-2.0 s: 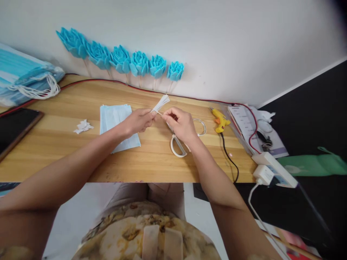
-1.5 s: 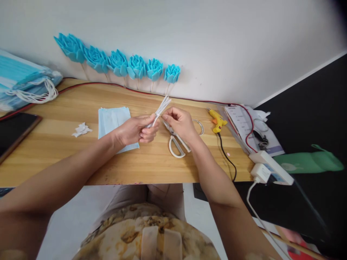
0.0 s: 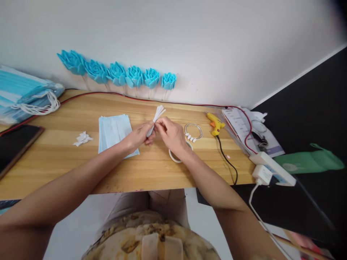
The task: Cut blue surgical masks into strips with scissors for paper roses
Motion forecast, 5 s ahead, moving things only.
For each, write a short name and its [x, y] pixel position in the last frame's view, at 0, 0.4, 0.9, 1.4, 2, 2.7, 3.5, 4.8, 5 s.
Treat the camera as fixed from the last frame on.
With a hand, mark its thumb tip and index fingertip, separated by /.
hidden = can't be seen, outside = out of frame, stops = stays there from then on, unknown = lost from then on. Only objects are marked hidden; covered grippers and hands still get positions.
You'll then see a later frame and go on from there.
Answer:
white pleated mask fabric bundle: [154, 121] [152, 122] [152, 120] [162, 135] [154, 125] [153, 117] [157, 127] stops
white elastic string: [155, 123] [155, 124] [156, 124] [166, 124] [162, 130] [159, 119] [156, 131] [156, 128] [156, 128]
left hand: [155, 122]/[155, 133] [157, 123]/[155, 130] [155, 120]/[153, 128] [165, 138]/[157, 145] [155, 129]/[154, 134] [155, 116]/[154, 126] [161, 134]/[158, 137] [161, 129]/[154, 136] [161, 131]/[153, 139]
right hand: [157, 124]/[156, 128] [160, 125]/[159, 128] [158, 121]/[155, 125] [163, 121]/[164, 124] [157, 127]/[156, 132] [166, 119]/[162, 119] [154, 127]/[156, 129] [158, 125]/[156, 127] [158, 127]/[158, 128]

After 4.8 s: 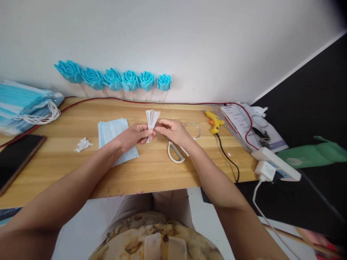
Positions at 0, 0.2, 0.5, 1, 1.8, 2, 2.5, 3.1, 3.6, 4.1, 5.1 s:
white pleated mask fabric bundle: [151, 127] [151, 128] [148, 124] [150, 129] [153, 125] [152, 125] [147, 119] [150, 125] stops
white elastic string: [153, 129] [153, 130] [153, 125] [152, 131] [158, 129] [155, 131] [152, 121] [156, 123] stops
left hand: [158, 130]/[151, 138] [158, 132]/[151, 141] [155, 127]/[151, 135] [149, 132]/[144, 139] [154, 128]/[150, 135] [153, 129]/[149, 136] [152, 122]/[150, 128] [155, 128]/[153, 132] [155, 129]/[157, 131] [151, 130]/[147, 134] [155, 126]/[149, 134]
right hand: [155, 127]/[153, 129] [155, 129]/[155, 130] [158, 125]/[159, 127] [153, 130]/[155, 134] [157, 126]/[159, 130] [155, 127]/[158, 130] [156, 124]/[154, 117] [158, 122]/[160, 125] [158, 121]/[161, 125] [157, 122]/[158, 126] [155, 124]/[155, 126]

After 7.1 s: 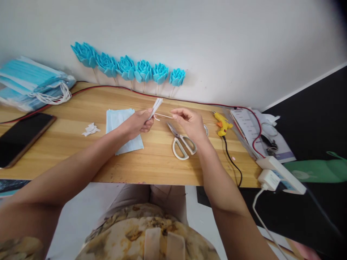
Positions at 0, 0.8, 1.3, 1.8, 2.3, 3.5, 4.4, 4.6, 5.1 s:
white pleated mask fabric bundle: [153, 112] [167, 132] [157, 113] [157, 118] [167, 120] [159, 122] [159, 123] [159, 124] [159, 127]
white elastic string: [163, 116] [168, 126] [163, 118] [158, 122] [169, 120] [160, 123] [164, 124] [158, 118] [161, 121]
left hand: [156, 108]/[155, 118] [164, 131]/[159, 136] [158, 119]/[160, 121] [153, 120]/[154, 125] [163, 125]/[166, 119] [164, 122]/[165, 101] [165, 123]/[165, 125] [165, 120]/[161, 123] [168, 124]/[162, 127]
right hand: [173, 116]/[169, 113] [169, 118]/[166, 123] [167, 121]/[168, 125] [161, 125]/[162, 131] [170, 120]/[170, 121] [161, 123]/[162, 128] [163, 121]/[168, 127] [168, 114]/[166, 118] [163, 120]/[165, 123]

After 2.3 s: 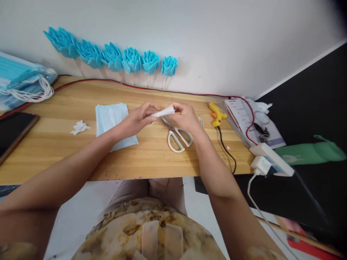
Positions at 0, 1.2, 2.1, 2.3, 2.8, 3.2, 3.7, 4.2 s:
white pleated mask fabric bundle: [160, 113] [153, 115] [152, 117] [152, 117] [153, 121] stops
white elastic string: [163, 113] [154, 117] [157, 117] [150, 111] [154, 114] [154, 115] [156, 113] [154, 112]
left hand: [156, 118]/[160, 112] [157, 115]/[157, 93] [159, 116]/[158, 118] [158, 113]/[155, 116] [161, 117]/[156, 120] [159, 119]/[154, 122] [160, 118]/[155, 123] [156, 113]/[154, 119]
right hand: [164, 112]/[164, 114] [154, 117]/[156, 122] [156, 114]/[162, 120] [161, 106]/[159, 110] [156, 113]/[159, 116] [156, 113]/[157, 114] [159, 111]/[157, 110] [154, 113]/[155, 113]

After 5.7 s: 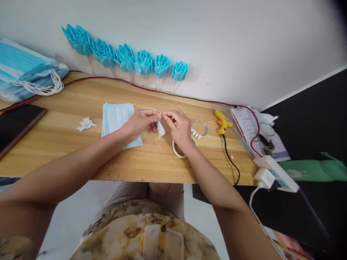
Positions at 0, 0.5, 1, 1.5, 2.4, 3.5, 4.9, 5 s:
left hand: [165, 117]/[161, 122] [165, 120]/[162, 124] [166, 118]/[162, 118] [168, 119]/[161, 120] [165, 115]/[159, 116] [166, 120]/[160, 120] [165, 111]/[159, 115] [165, 111]/[159, 114]
right hand: [164, 116]/[161, 117] [163, 116]/[163, 120] [167, 114]/[166, 118] [164, 112]/[166, 115] [161, 114]/[163, 115] [165, 115]/[165, 118] [167, 110]/[167, 108] [167, 110]/[166, 111]

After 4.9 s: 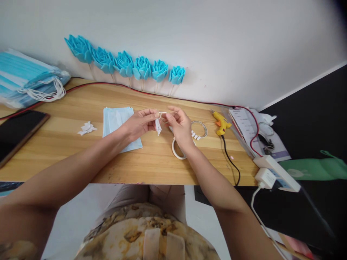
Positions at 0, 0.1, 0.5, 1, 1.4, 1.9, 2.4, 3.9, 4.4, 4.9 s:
white elastic string: [162, 113] [162, 112] [161, 112] [160, 118] [162, 118] [162, 119] [160, 119] [161, 116] [163, 119] [164, 123]
left hand: [163, 114]/[158, 118] [163, 114]/[158, 117] [163, 115]/[157, 118] [164, 121]/[159, 121] [164, 120]/[159, 120] [165, 121]/[160, 121] [163, 119]/[159, 121] [151, 116]/[149, 118] [161, 115]/[156, 120] [161, 118]/[157, 122]
right hand: [165, 113]/[165, 111] [166, 113]/[165, 114] [161, 118]/[162, 121] [161, 119]/[162, 122] [162, 119]/[164, 117] [164, 118]/[163, 120] [163, 119]/[161, 122] [172, 115]/[170, 120] [167, 113]/[168, 121] [169, 112]/[170, 123]

